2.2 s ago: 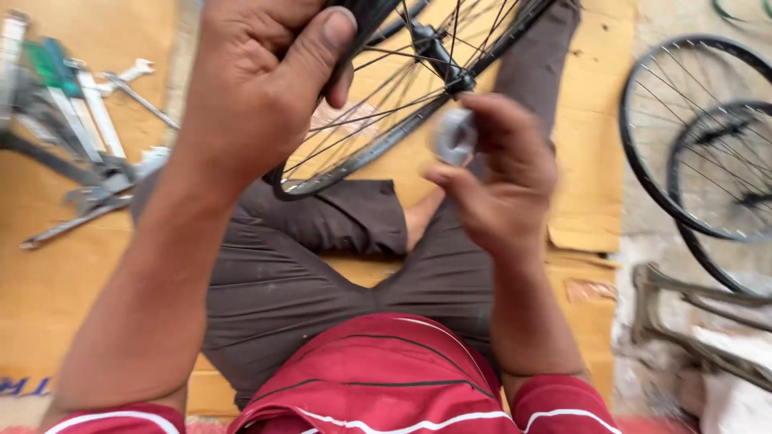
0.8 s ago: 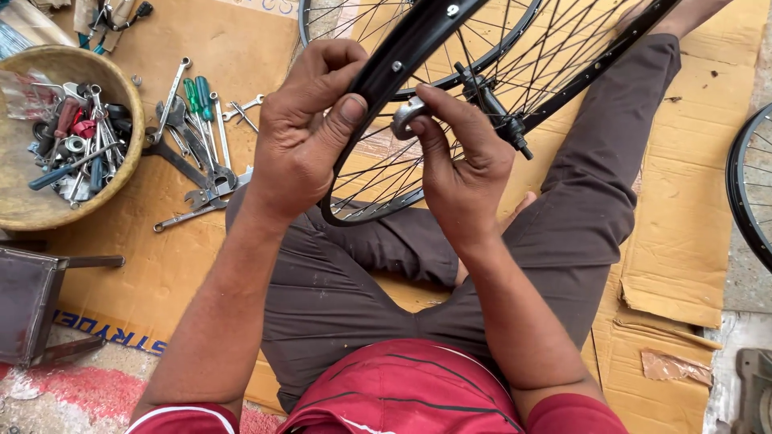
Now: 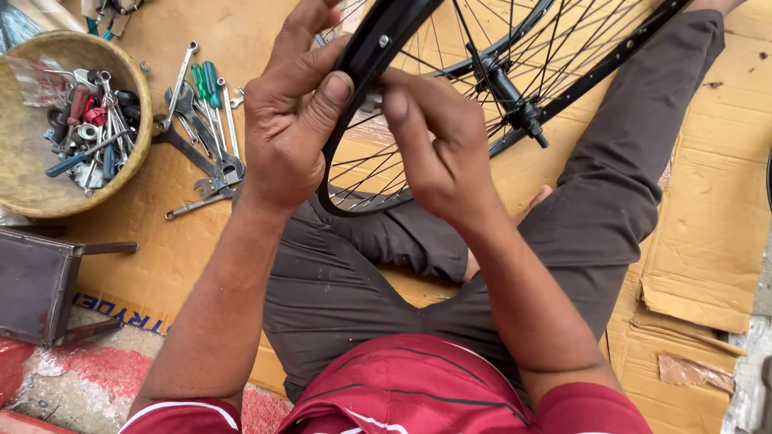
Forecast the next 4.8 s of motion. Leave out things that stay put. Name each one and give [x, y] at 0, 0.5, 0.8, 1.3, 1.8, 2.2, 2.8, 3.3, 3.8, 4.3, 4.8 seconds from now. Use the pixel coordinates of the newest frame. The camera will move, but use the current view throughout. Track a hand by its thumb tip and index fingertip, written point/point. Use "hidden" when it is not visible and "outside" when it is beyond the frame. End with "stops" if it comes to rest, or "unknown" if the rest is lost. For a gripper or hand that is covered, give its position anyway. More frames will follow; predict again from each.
black spoked bicycle wheel: [504, 92] [516, 94] [518, 95] [519, 100] [538, 93] [546, 81] [504, 108] [505, 106] [511, 106] [509, 106] [526, 89]
round silver spoke wrench: [374, 96] [390, 107] [388, 89] [396, 102] [399, 104] [421, 52] [359, 86] [353, 82] [368, 90] [364, 76] [439, 96]
left hand: [347, 89]/[359, 54] [354, 75]/[366, 34] [357, 74]/[365, 45] [362, 77]/[371, 45] [369, 69]/[382, 28] [383, 114]/[372, 53] [312, 133]/[328, 61] [310, 137]/[336, 63] [319, 135]/[344, 65] [325, 128]/[352, 62] [375, 140]/[371, 93]
right hand: [387, 96]/[369, 86] [371, 105]/[389, 57] [369, 113]/[393, 66] [378, 126]/[402, 68] [389, 92]/[403, 60] [386, 88]/[421, 55] [366, 91]/[358, 53] [338, 98]/[347, 37] [356, 93]/[369, 35] [354, 106]/[368, 49] [430, 123]/[443, 96]

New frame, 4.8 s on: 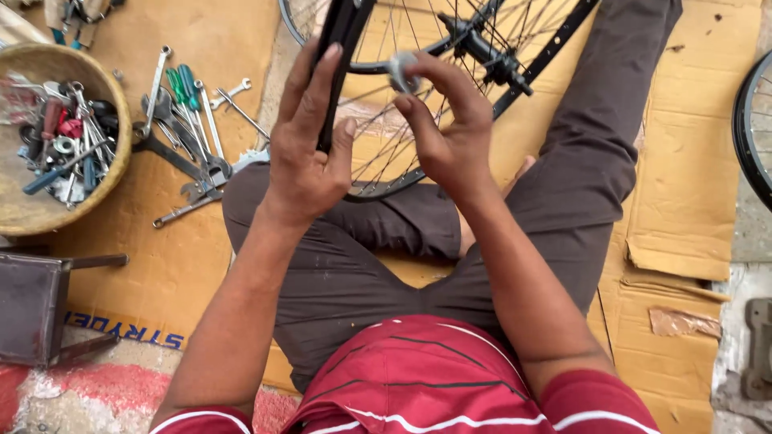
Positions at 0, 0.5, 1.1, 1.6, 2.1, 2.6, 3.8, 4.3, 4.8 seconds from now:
black spoked bicycle wheel: [484, 54] [486, 56] [487, 55] [499, 62] [509, 52] [514, 43] [471, 52] [484, 54] [495, 51]
round silver spoke wrench: [404, 72] [373, 83] [374, 62] [398, 71] [391, 62] [409, 44] [326, 53] [340, 65] [378, 51]
left hand: [349, 121]/[335, 69] [349, 118]/[344, 71] [343, 114]/[337, 63] [358, 110]/[372, 60] [352, 111]/[365, 46] [372, 114]/[379, 30] [294, 110]/[305, 29] [300, 113]/[318, 32] [348, 114]/[323, 47]
right hand: [399, 99]/[408, 71] [364, 73]/[370, 41] [361, 70]/[373, 34] [388, 66]/[389, 31] [385, 76]/[394, 17] [396, 76]/[409, 57] [322, 93]/[323, 38] [324, 73]/[329, 17] [367, 58]/[371, 31]

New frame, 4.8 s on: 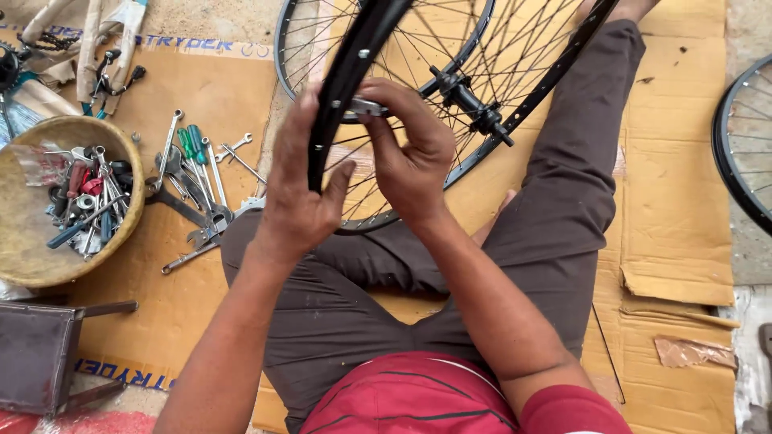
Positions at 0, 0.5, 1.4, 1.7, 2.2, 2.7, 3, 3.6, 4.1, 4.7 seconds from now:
black spoked bicycle wheel: [469, 104] [476, 116] [445, 105] [447, 109] [446, 108] [450, 113] [448, 110] [451, 110] [457, 112] [455, 123]
round silver spoke wrench: [365, 108] [414, 64] [365, 105] [339, 107] [323, 118] [332, 123] [329, 124] [338, 133] [346, 123] [319, 127]
left hand: [343, 162]/[316, 110] [352, 178]/[337, 129] [328, 166]/[302, 111] [328, 167]/[304, 118] [318, 167]/[288, 117] [321, 166]/[300, 121] [319, 167]/[300, 122] [320, 167]/[305, 126] [326, 162]/[311, 124] [309, 170]/[292, 122]
right hand: [356, 115]/[358, 93] [409, 78]/[416, 60] [376, 108]/[372, 95] [344, 110]/[331, 90] [330, 126]/[326, 104] [325, 132]/[323, 93] [324, 142]/[325, 101] [336, 125]/[333, 94] [332, 163]/[346, 117] [324, 132]/[317, 110]

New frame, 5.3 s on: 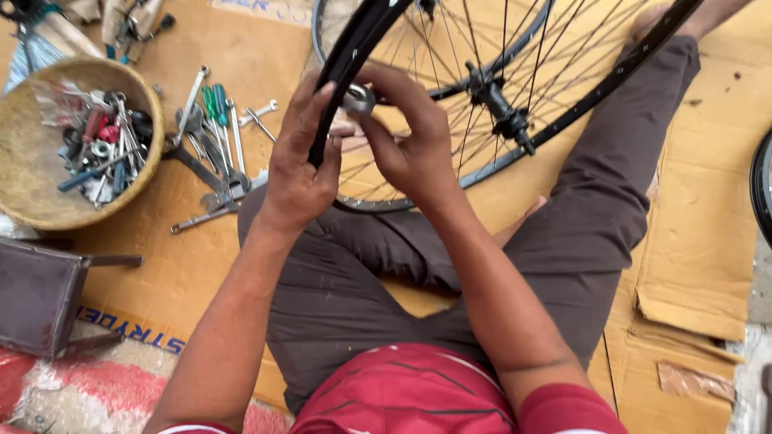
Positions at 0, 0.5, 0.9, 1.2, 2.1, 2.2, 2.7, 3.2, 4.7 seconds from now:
black spoked bicycle wheel: [499, 106] [506, 112] [501, 85] [489, 81] [493, 95] [495, 87] [499, 97] [494, 97] [512, 97]
round silver spoke wrench: [357, 100] [381, 109] [451, 78] [401, 98] [393, 108] [392, 98] [394, 109] [394, 107] [371, 96]
left hand: [335, 136]/[330, 89] [346, 140]/[359, 90] [376, 137]/[371, 86] [357, 137]/[369, 76] [352, 138]/[362, 83] [355, 139]/[366, 83] [356, 136]/[368, 79] [357, 139]/[374, 79] [340, 129]/[357, 70]
right hand: [357, 117]/[360, 83] [367, 98]/[372, 77] [440, 101]/[453, 82] [408, 107]/[410, 84] [395, 119]/[390, 89] [399, 114]/[392, 81] [384, 128]/[394, 86] [386, 126]/[404, 107] [362, 135]/[376, 64]

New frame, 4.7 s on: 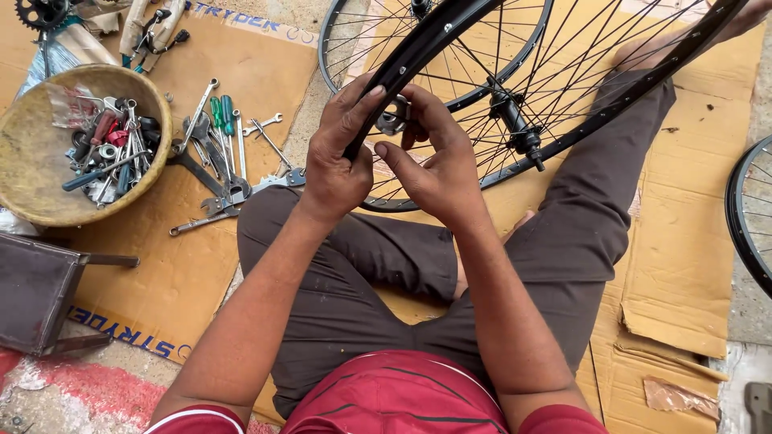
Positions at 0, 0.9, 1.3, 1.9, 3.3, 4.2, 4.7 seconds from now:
black spoked bicycle wheel: [514, 122] [502, 118] [509, 99] [475, 120] [498, 134] [504, 123] [518, 129]
round silver spoke wrench: [391, 115] [406, 107] [473, 99] [438, 104] [394, 114] [378, 107] [461, 103]
left hand: [357, 145]/[383, 90] [364, 139]/[396, 82] [413, 145]/[414, 92] [395, 132]/[395, 94] [365, 123]/[373, 94] [351, 121]/[359, 92] [413, 141]/[420, 92]
right hand: [380, 149]/[397, 88] [396, 123]/[408, 101] [456, 115]/[476, 94] [442, 110]/[439, 91] [390, 123]/[394, 101] [365, 115]/[372, 84] [453, 112]/[459, 90]

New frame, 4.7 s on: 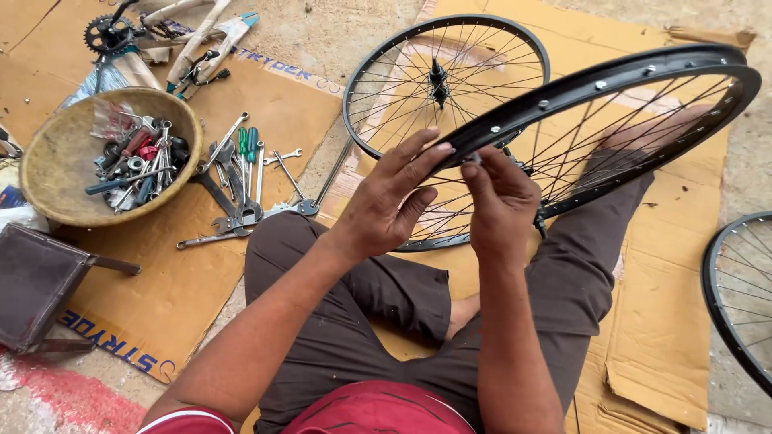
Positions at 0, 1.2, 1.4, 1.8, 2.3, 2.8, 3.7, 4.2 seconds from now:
black spoked bicycle wheel: [521, 187] [496, 175] [492, 179] [506, 185] [527, 188] [532, 185] [541, 202] [520, 194]
round silver spoke wrench: [473, 159] [422, 162] [414, 160] [414, 169] [421, 172] [445, 163] [463, 168] [400, 165]
left hand: [429, 186]/[441, 146] [381, 187]/[396, 141] [379, 187]/[393, 142] [379, 192]/[396, 149] [388, 188]/[404, 153] [398, 187]/[424, 149] [407, 194]/[431, 159] [368, 185]/[390, 145]
right hand: [466, 166]/[472, 148] [409, 157]/[420, 140] [404, 172]/[421, 146] [405, 170]/[414, 144] [414, 168]/[425, 142] [431, 184]/[450, 170] [449, 186]/[466, 160] [389, 172]/[408, 147]

